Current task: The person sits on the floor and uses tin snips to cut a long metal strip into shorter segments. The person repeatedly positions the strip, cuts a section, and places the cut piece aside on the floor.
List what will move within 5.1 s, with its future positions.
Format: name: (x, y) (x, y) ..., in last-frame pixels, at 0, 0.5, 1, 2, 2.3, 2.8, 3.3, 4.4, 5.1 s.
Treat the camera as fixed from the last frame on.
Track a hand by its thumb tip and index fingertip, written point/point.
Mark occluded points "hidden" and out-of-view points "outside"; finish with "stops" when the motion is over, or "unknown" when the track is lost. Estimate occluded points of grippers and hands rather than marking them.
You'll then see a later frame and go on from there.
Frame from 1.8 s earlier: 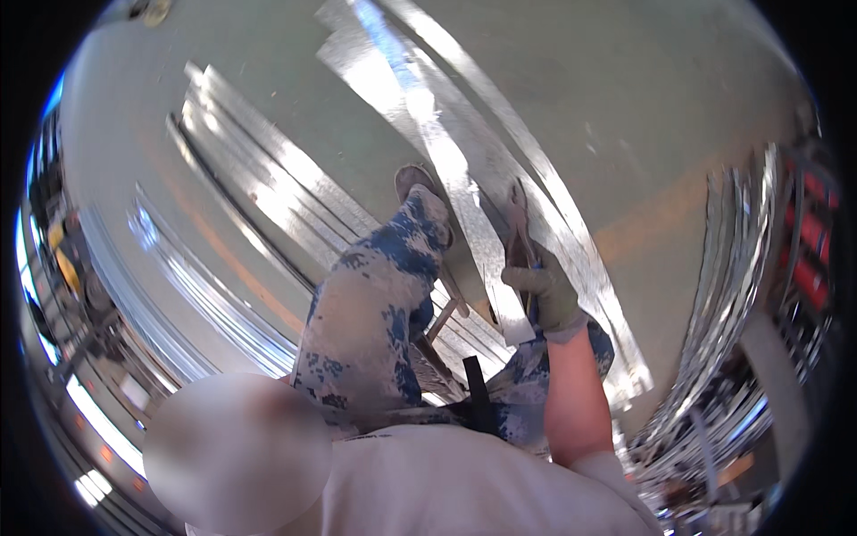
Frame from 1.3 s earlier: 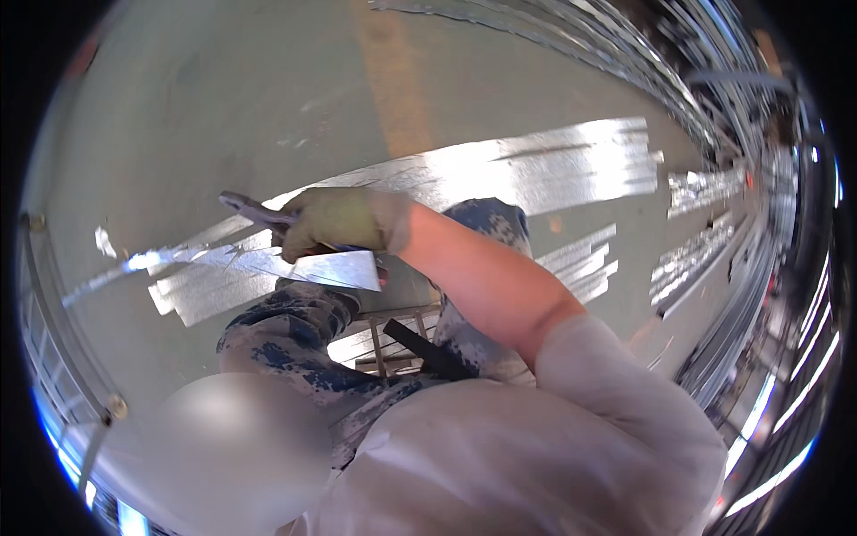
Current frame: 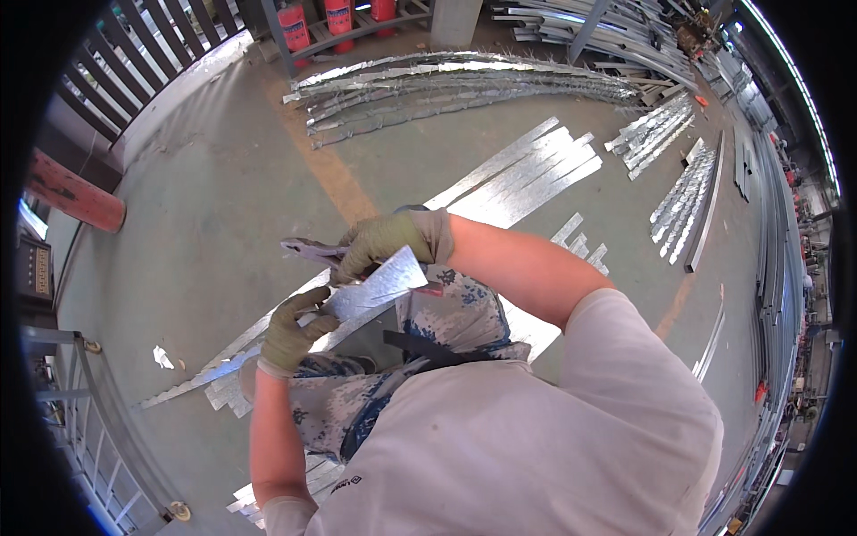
long notched metal strip: (321, 312) (301, 246) (319, 253) (339, 232) (340, 240) (314, 262) (309, 271) (296, 284) (289, 290)
pliers with red and blue handles: (341, 256) (400, 263) (432, 213) (426, 167) (466, 236) (446, 269) (441, 260) (445, 254) (442, 252)
left hand: (332, 323)/(323, 293) (284, 260)/(281, 260) (288, 273)/(286, 275) (324, 255)/(318, 257) (341, 248)/(334, 253) (356, 238)/(346, 249) (358, 237)/(345, 245) (362, 236)/(341, 234) (364, 236)/(349, 252)
right hand: (342, 284)/(346, 286) (376, 253)/(363, 231) (417, 211)/(399, 194) (405, 173)/(406, 161) (446, 245)/(452, 224) (432, 297)/(433, 265) (430, 287)/(432, 256) (436, 272)/(443, 242) (437, 280)/(439, 247)

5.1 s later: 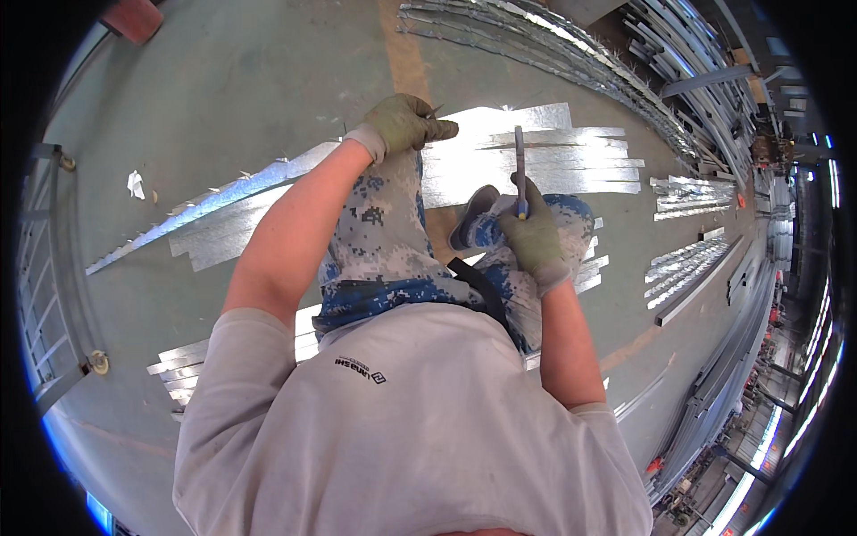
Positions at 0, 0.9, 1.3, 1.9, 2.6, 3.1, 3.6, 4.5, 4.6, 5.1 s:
long notched metal strip: (341, 147) (342, 145) (340, 147) (369, 125) (362, 132) (360, 134) (358, 137) (356, 138) stops
pliers with red and blue handles: (521, 188) (519, 186) (522, 183) (544, 168) (540, 227) (507, 201) (509, 188) (513, 181) (516, 180) (518, 174)
left hand: (458, 132)/(428, 139) (462, 129)/(433, 134) (462, 132)/(434, 137) (490, 131)/(463, 132) (481, 127)/(457, 130) (475, 124)/(451, 130) (477, 127)/(451, 131) (485, 129)/(459, 132) stops
right hand: (505, 211)/(515, 181) (491, 206)/(513, 173) (512, 212)/(536, 174) (539, 204)/(572, 169) (536, 231)/(528, 207) (488, 214)/(490, 200) (494, 205)/(502, 184) (502, 206)/(514, 189) (509, 205)/(525, 191) (513, 211)/(536, 186)

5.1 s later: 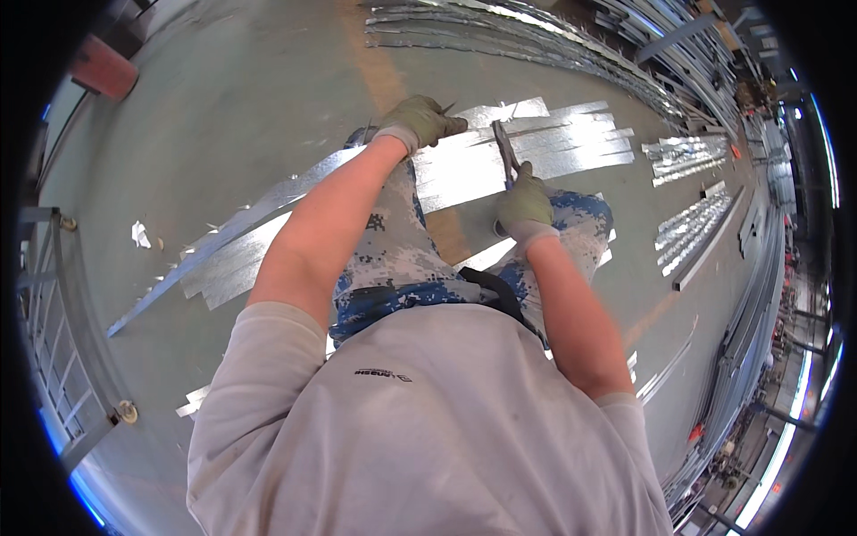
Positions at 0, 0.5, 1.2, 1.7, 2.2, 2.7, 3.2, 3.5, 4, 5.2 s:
long notched metal strip: (341, 158) (325, 175) (321, 175) (308, 177) (351, 140) (381, 136) (375, 140) (373, 142) stops
pliers with red and blue handles: (508, 161) (482, 183) (464, 177) (461, 177) (529, 142) (538, 153) (540, 150) (540, 149) (537, 150) (535, 157)
left hand: (466, 125)/(438, 130) (455, 111)/(446, 122) (447, 109)/(442, 109) (423, 132)/(410, 97) (477, 102)/(462, 59) (504, 112)/(486, 90) (506, 108)/(486, 92) stops
right hand: (508, 197)/(527, 169) (474, 211)/(475, 189) (458, 204)/(463, 177) (458, 202)/(463, 178) (518, 172)/(522, 143) (526, 178)/(530, 154) (528, 176)/(530, 157) (530, 177)/(531, 153) (528, 178)/(534, 152) (520, 182)/(520, 163)

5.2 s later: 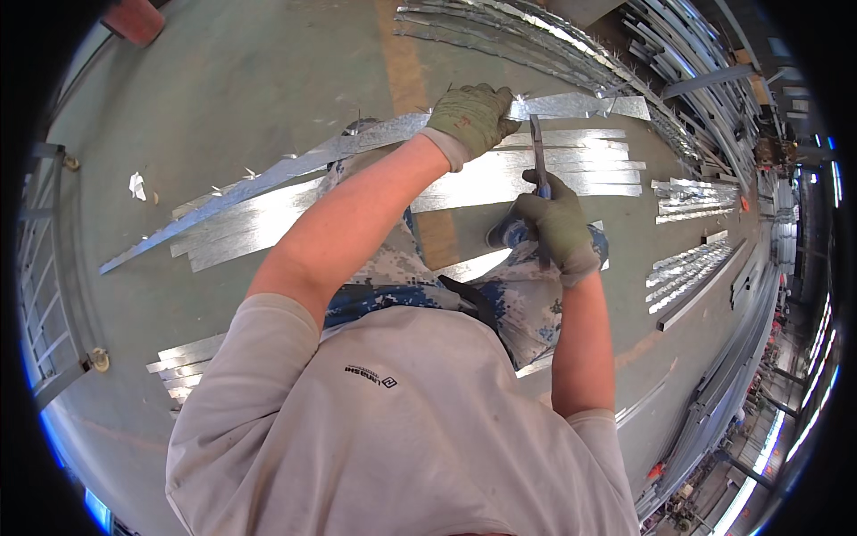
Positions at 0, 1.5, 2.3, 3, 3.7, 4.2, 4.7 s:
long notched metal strip: (375, 137) (370, 134) (374, 96) (371, 107) (372, 111) stops
pliers with red and blue handles: (541, 180) (548, 153) (538, 187) (501, 160) (514, 150) (514, 149) (520, 136)
left hand: (514, 125)/(500, 107) (422, 101)/(444, 102) (395, 67)/(422, 64) (407, 79)/(427, 74) (419, 83)/(436, 79) (420, 84)/(436, 80) (445, 82)/(455, 83)
right hand: (521, 202)/(525, 182) (559, 188)/(581, 157) (526, 195)/(520, 169) (480, 170)/(483, 157) (494, 169)/(512, 147) (496, 180)/(516, 136) (519, 172)/(544, 134)

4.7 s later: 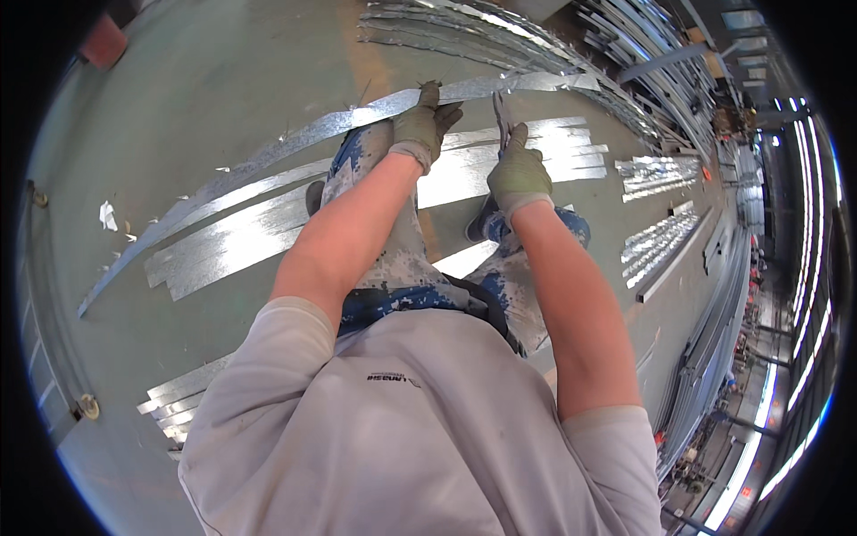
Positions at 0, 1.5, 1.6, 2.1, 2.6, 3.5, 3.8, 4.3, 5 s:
pliers with red and blue handles: (505, 131) (458, 163) (455, 156) (451, 157) (448, 155) (445, 179) (443, 168) (448, 159) (439, 170)
left hand: (430, 84)/(437, 84) (406, 84)/(425, 85) (410, 82)/(428, 85) (409, 81)/(427, 84) (414, 84)/(430, 85) (421, 99)/(430, 99) (412, 97)/(424, 100) (390, 79)/(418, 84) (396, 84)/(417, 88)
right hand: (507, 166)/(527, 128) (453, 189)/(444, 169) (451, 187)/(448, 161) (448, 179)/(455, 149) (441, 176)/(454, 150) (464, 173)/(423, 176) (457, 169)/(414, 165) (463, 168)/(425, 161) (425, 179)/(411, 180)

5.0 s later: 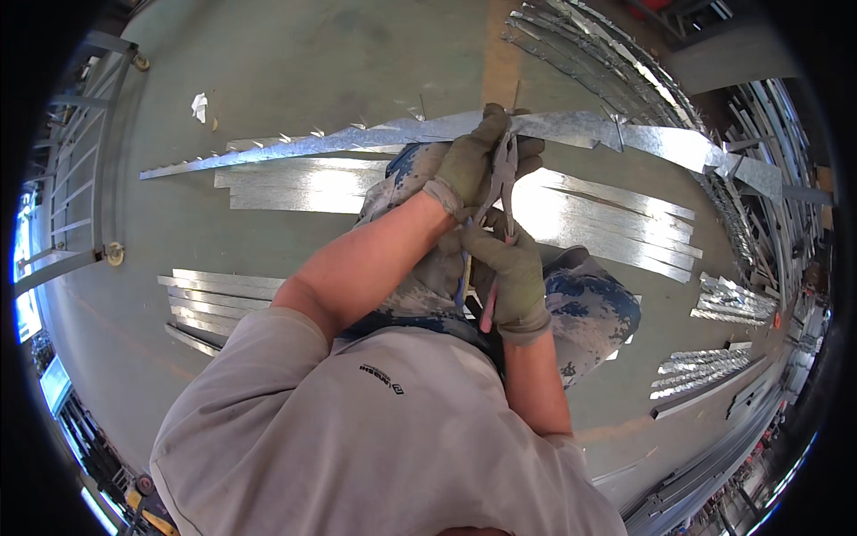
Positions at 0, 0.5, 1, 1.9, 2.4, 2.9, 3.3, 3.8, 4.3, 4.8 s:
long notched metal strip: (442, 129) (437, 129) (440, 128) (459, 133) (456, 133) (451, 135) (447, 135) (452, 134) (457, 131) (447, 129)
pliers with red and blue handles: (495, 221) (494, 220) (504, 218) (558, 263) (569, 237) (578, 232) (575, 242) (578, 235) (597, 213) (595, 210)
left hand: (493, 104)/(519, 116) (504, 106)/(529, 121) (512, 106)/(537, 122) (513, 124)/(533, 119) (514, 126)/(531, 121) (518, 129)/(535, 122) (519, 128)/(537, 122) (524, 130)/(541, 126) (544, 134)/(556, 133) (514, 120)/(531, 121)
right hand: (473, 226)/(463, 217) (464, 219)/(470, 217) (482, 221)/(481, 218) (553, 265)/(536, 239) (545, 245)/(550, 237) (556, 241)/(573, 232) (536, 254)/(572, 222) (561, 253)/(582, 226) (585, 248)/(617, 238) (587, 251)/(624, 219)

